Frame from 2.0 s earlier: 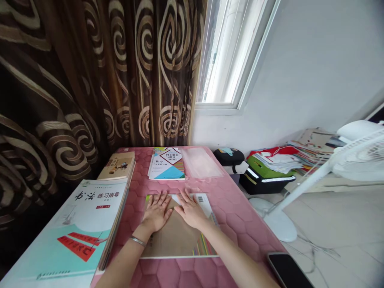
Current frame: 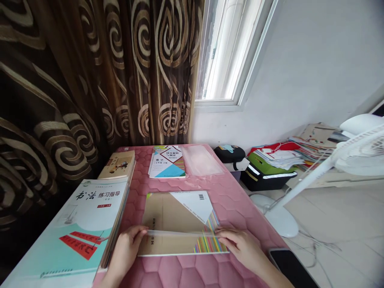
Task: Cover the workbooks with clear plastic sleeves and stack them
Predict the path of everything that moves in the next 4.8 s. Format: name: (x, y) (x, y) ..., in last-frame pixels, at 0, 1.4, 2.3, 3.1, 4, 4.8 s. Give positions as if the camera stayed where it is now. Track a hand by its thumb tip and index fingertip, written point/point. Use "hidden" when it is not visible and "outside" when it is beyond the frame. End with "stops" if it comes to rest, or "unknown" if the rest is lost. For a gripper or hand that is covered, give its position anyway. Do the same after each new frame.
clear plastic book sleeve: (180, 220) (174, 181) (178, 184) stops
left hand: (145, 228)/(147, 231) (152, 193)/(151, 189) (158, 238)/(164, 221) (149, 248)/(154, 240) (147, 211)/(144, 208) (154, 210)/(152, 202)
right hand: (220, 235)/(214, 237) (192, 161)/(193, 158) (209, 241)/(201, 221) (217, 250)/(207, 238) (212, 207)/(210, 210) (174, 214)/(167, 202)

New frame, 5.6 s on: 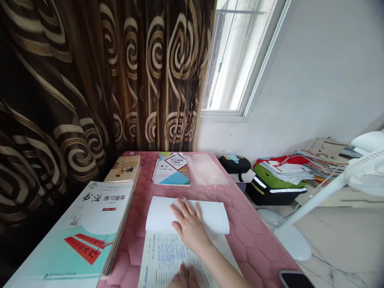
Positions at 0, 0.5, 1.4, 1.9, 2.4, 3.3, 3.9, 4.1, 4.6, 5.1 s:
tan workbook with colorful stripes: (188, 238) (189, 242) (190, 244) (190, 246) (188, 245) (184, 243) (185, 241) (185, 242) (188, 245) (190, 246)
clear plastic book sleeve: (185, 191) (185, 191) (185, 197) (182, 197) (179, 196) (178, 197) (180, 194) (180, 195) (180, 197) (181, 198)
left hand: outside/(201, 274) (165, 237)/(172, 224) (159, 188)/(157, 189) (153, 204)/(152, 200) (153, 207)/(152, 201) (149, 207)/(150, 209) (152, 205)/(150, 212) (151, 208)/(150, 210) (152, 213)/(156, 214) (161, 220)/(166, 214)
right hand: (173, 222)/(170, 206) (173, 223)/(169, 207) (170, 226)/(167, 214) (163, 235)/(161, 219) (163, 230)/(162, 216) (209, 207)/(210, 201) (209, 205)/(209, 204) (210, 205)/(211, 209) (210, 208)/(215, 215) (210, 208)/(213, 215)

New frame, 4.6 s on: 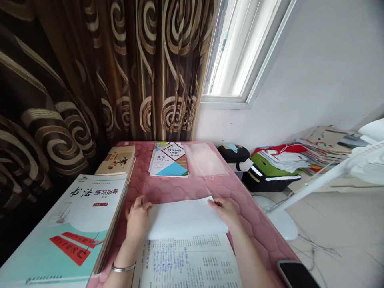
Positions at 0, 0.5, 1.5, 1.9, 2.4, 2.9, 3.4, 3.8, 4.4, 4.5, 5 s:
left hand: (147, 207)/(152, 208) (157, 214)/(162, 207) (184, 211)/(180, 198) (199, 208)/(197, 195) (201, 208)/(201, 197) (163, 205)/(163, 195) (144, 205)/(150, 199) (145, 205)/(147, 203) (145, 204)/(141, 204) stops
right hand: (208, 200)/(213, 207) (208, 200)/(211, 206) (216, 206)/(218, 209) (213, 209)/(212, 210) (213, 207)/(213, 207) (215, 205)/(213, 204) (214, 203)/(212, 204) (214, 202)/(212, 203) (213, 200)/(213, 202) (212, 200)/(212, 200) (214, 197)/(214, 200)

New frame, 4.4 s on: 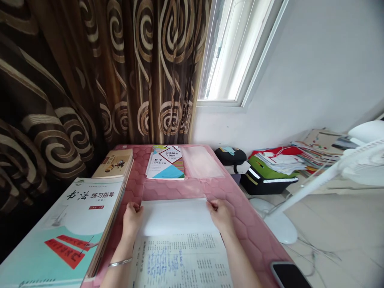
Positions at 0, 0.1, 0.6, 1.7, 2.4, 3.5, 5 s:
clear plastic book sleeve: (174, 190) (174, 190) (173, 190) (174, 194) (174, 195) (176, 197) (175, 199)
left hand: (141, 207)/(137, 207) (141, 207)/(137, 207) (141, 205)/(136, 207) (137, 210)/(136, 218) (140, 212)/(138, 222) stops
right hand: (208, 202)/(209, 204) (207, 203)/(208, 203) (209, 200)/(210, 202) (208, 204)/(209, 212) (209, 206)/(211, 215) stops

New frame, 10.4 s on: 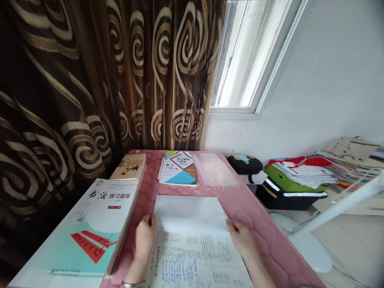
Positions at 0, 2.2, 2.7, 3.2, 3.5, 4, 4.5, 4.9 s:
tan workbook with colorful stripes: (194, 235) (190, 224) (189, 223) (188, 244) (188, 244) (189, 244) (187, 242) (186, 243)
clear plastic book sleeve: (190, 208) (185, 198) (185, 197) (184, 216) (184, 214) (187, 214) (186, 214) (184, 212)
left hand: (152, 216)/(155, 224) (183, 244)/(183, 234) unknown
right hand: (228, 219)/(227, 230) (214, 190)/(214, 194) (215, 193)/(216, 192) (221, 212)/(219, 212) (218, 212)/(219, 207) (197, 248)/(196, 227) (210, 246)/(209, 228) (179, 223)/(182, 209)

